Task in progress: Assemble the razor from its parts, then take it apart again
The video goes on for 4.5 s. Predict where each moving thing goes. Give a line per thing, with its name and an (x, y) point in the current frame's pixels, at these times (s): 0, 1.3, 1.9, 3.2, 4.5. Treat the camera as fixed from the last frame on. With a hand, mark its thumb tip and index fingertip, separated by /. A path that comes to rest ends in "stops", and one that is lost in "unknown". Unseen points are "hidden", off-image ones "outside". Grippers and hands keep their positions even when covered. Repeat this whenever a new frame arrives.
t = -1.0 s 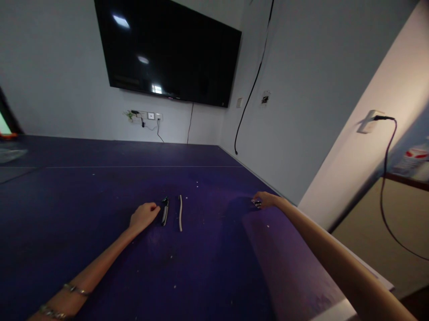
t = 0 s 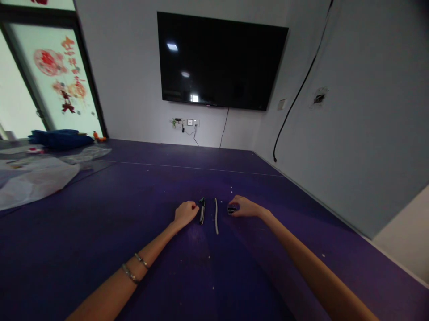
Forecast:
left hand: (197, 207)/(196, 211) (197, 208)/(196, 211) (196, 203)/(195, 208) (185, 201)/(184, 196) (207, 203)/(204, 207)
right hand: (233, 215)/(228, 206) (228, 215)/(224, 206) (234, 208)/(231, 200) (253, 213)/(253, 207) (253, 213)/(252, 207)

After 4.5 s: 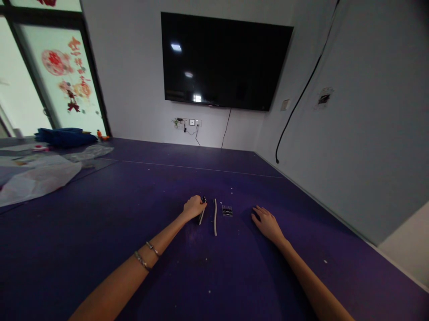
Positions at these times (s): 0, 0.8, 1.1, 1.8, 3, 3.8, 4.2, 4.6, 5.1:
black and silver razor handle: (202, 211) (191, 199) (191, 200) (190, 203) (204, 197) (211, 200) stops
curved light gray handle strip: (215, 217) (215, 217) (215, 217) (215, 217) (215, 217) (215, 217) (215, 217) (215, 218) (228, 193)
left hand: (207, 204)/(203, 208) (195, 193)/(195, 195) (194, 193)/(193, 196) (195, 197)/(191, 199) (207, 191)/(210, 195) (216, 199)/(212, 197) stops
right hand: (253, 215)/(253, 209) (253, 215)/(253, 209) (253, 215)/(253, 209) (253, 215)/(253, 209) (253, 215)/(253, 209) (253, 215)/(253, 209) (235, 208)/(236, 213) (213, 213)/(218, 217) (234, 199)/(233, 204)

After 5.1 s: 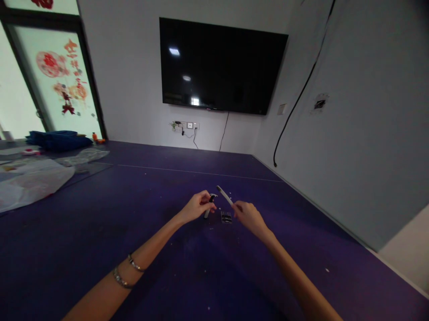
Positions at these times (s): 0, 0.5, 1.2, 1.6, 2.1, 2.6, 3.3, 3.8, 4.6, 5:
left hand: (216, 205)/(209, 202) (217, 209)/(210, 206) (218, 212)/(211, 208) stops
right hand: (233, 205)/(232, 210) (244, 202)/(237, 198) (241, 204)/(234, 200) (241, 204)/(234, 200) (242, 204)/(235, 200) (242, 206)/(235, 202) (243, 206)/(236, 201) (243, 207)/(236, 203) (243, 207)/(238, 203) (246, 208)/(240, 204)

